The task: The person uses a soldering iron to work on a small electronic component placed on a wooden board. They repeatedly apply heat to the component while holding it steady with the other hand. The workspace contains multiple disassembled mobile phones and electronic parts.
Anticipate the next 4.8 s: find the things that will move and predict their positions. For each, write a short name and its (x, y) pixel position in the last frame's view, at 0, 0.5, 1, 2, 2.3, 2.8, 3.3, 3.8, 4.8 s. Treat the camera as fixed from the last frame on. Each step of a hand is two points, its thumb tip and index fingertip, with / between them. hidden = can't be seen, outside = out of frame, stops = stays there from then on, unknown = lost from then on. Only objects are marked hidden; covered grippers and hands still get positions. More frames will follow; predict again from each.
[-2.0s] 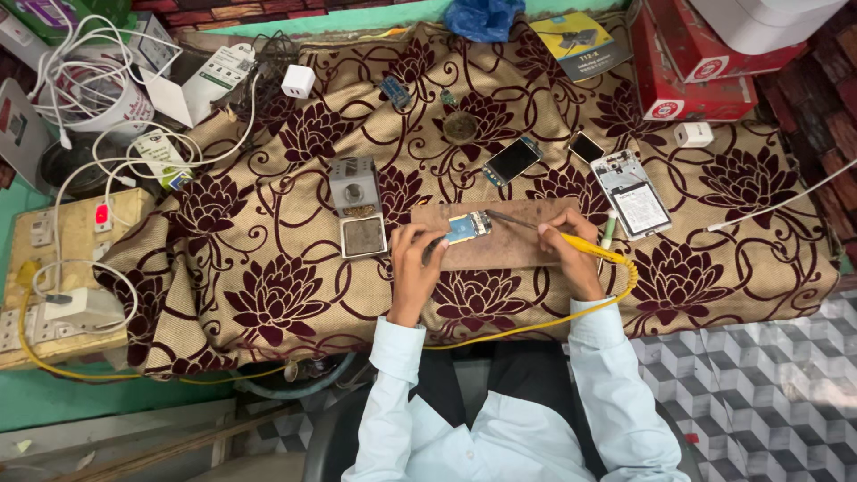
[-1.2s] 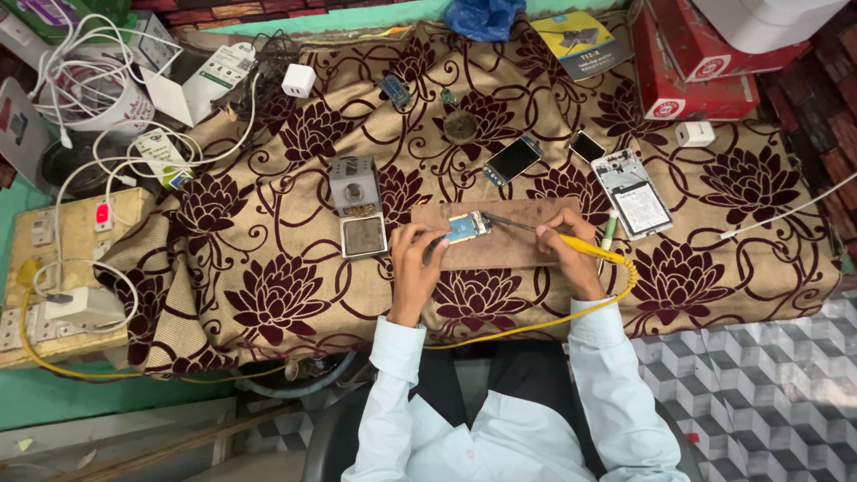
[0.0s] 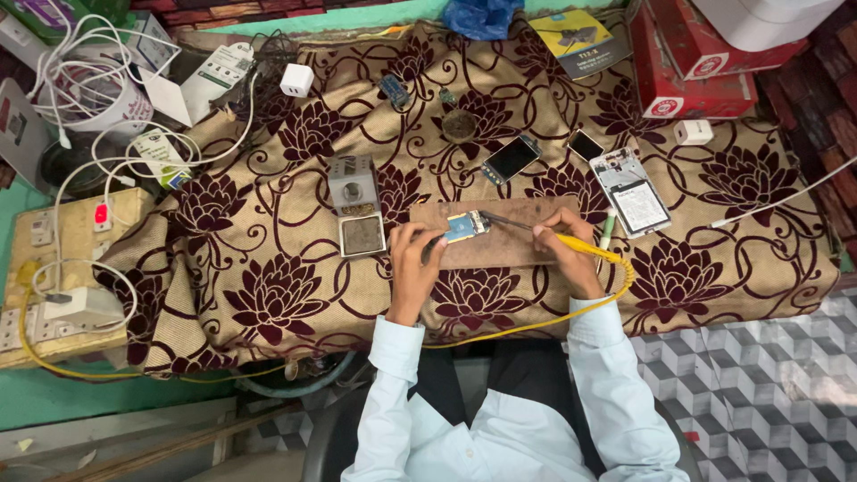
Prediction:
left hand: (446, 242)/(441, 232) (445, 242)/(442, 232) (445, 243)/(441, 232) (444, 242)/(440, 233) (444, 242)/(440, 233) (445, 242)/(441, 233) (456, 248)/(444, 236) (464, 249)/(455, 238) (457, 242)/(456, 233)

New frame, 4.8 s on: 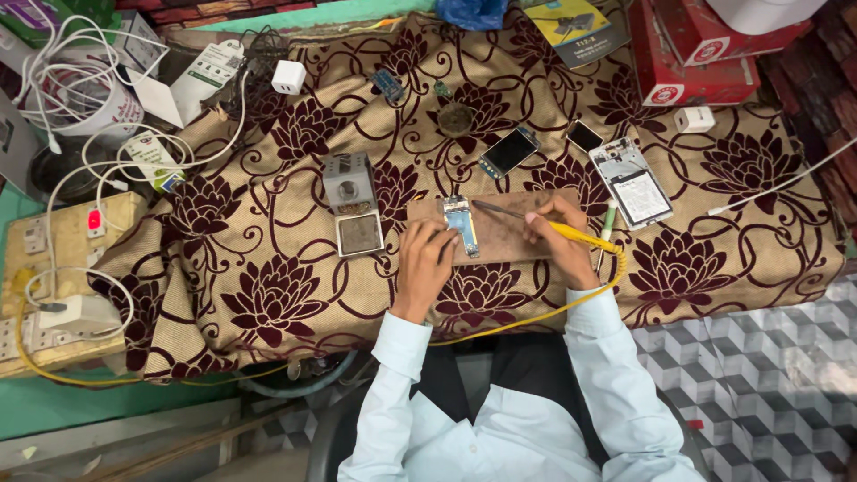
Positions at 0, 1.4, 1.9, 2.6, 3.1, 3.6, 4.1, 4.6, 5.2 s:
left hand: (455, 241)/(454, 231) (456, 241)/(459, 228) (457, 243)/(460, 228) (456, 242)/(459, 230) (475, 242)/(455, 220) (461, 251)/(455, 218) (436, 243)/(432, 231) stops

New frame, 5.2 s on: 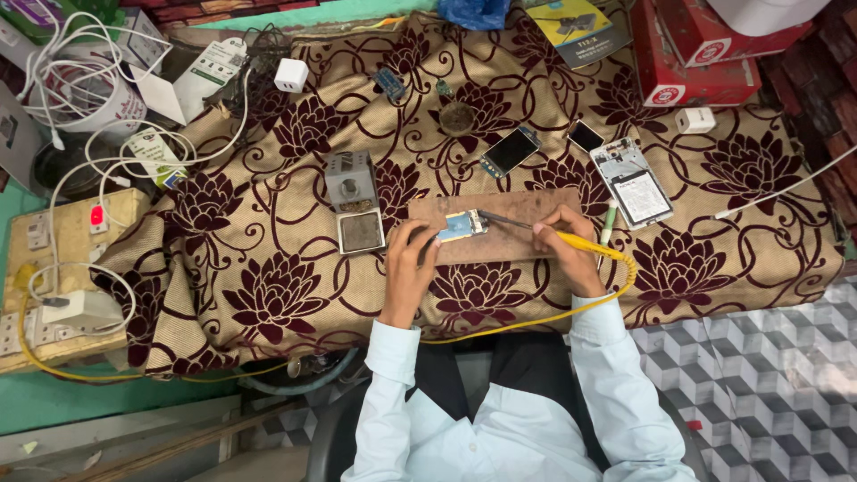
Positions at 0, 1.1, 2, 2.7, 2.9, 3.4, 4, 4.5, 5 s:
yellow-handled soldering iron: (550, 233) (547, 246) (509, 277) (490, 291) (488, 295) (489, 295) (490, 296) (489, 297) (498, 294)
right hand: (537, 228)/(543, 236) (529, 241)/(539, 244) (493, 271)/(511, 272) (478, 282)/(489, 286) (476, 288)/(488, 290) (476, 283)/(491, 292) (478, 287)/(493, 295) (478, 288)/(489, 294) (486, 283)/(497, 287)

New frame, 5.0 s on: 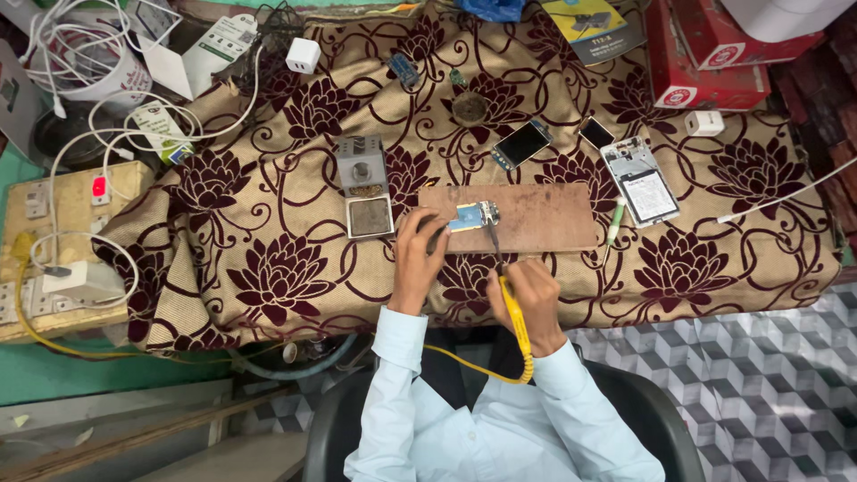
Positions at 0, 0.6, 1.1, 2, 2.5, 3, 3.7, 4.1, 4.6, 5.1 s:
yellow-handled soldering iron: (505, 283) (516, 277) (507, 280) (575, 272) (597, 283) (621, 284) (625, 272) (586, 246) (567, 235) (533, 213)
right hand: (493, 271)/(505, 275) (501, 263)/(516, 273) (493, 267)/(505, 273) (563, 254)/(574, 263) (588, 267)/(593, 281) (611, 267)/(614, 281) (619, 253)/(622, 269) (574, 228)/(576, 242) (554, 222)/(558, 235) (517, 202)/(521, 215)

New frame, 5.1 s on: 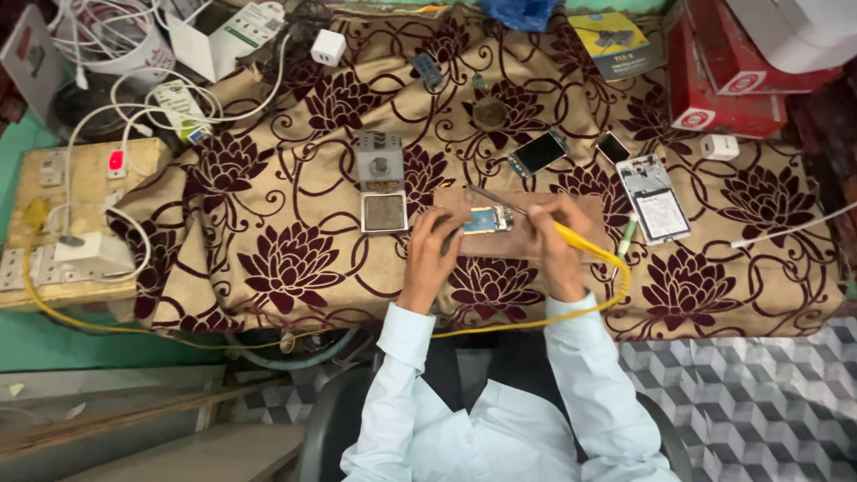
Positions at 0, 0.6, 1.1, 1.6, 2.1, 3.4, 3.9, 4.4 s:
yellow-handled soldering iron: (550, 224) (427, 211) (422, 213) (508, 204) (557, 130) (529, 105) stops
left hand: (459, 233)/(459, 220) (458, 246)/(447, 208) (453, 237)/(440, 209) (457, 235)/(455, 222) stops
right hand: (535, 211)/(538, 225) (409, 205)/(423, 204) (407, 211)/(420, 209) (487, 188)/(491, 199) (542, 114)/(547, 129) (516, 95)/(528, 98) stops

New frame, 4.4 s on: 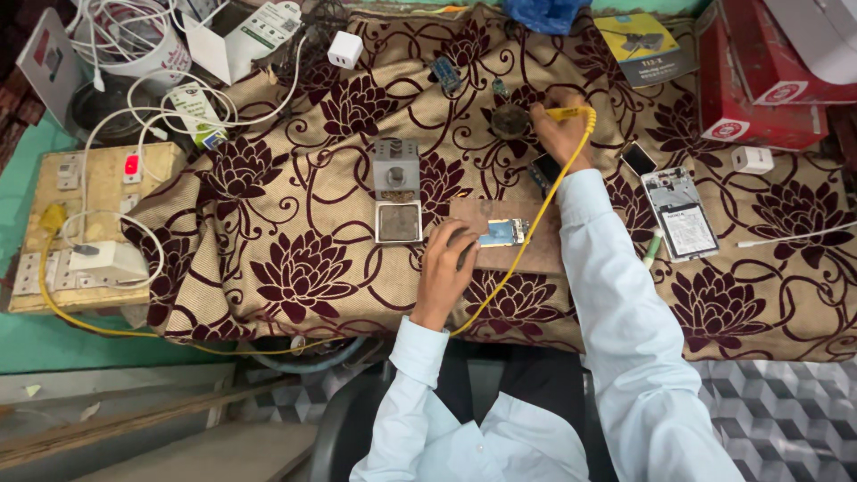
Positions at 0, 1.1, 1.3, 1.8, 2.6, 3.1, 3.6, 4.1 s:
yellow-handled soldering iron: (548, 115) (580, 130) (560, 120) (551, 103) (574, 117) (614, 177) (600, 256) (597, 259)
right hand: (537, 106)/(548, 101) (570, 117)/(573, 130) (550, 110)/(562, 107) (541, 98)/(547, 93) (563, 105)/(561, 112) (601, 162)/(595, 172) (587, 240)/(585, 253) (585, 245)/(583, 257)

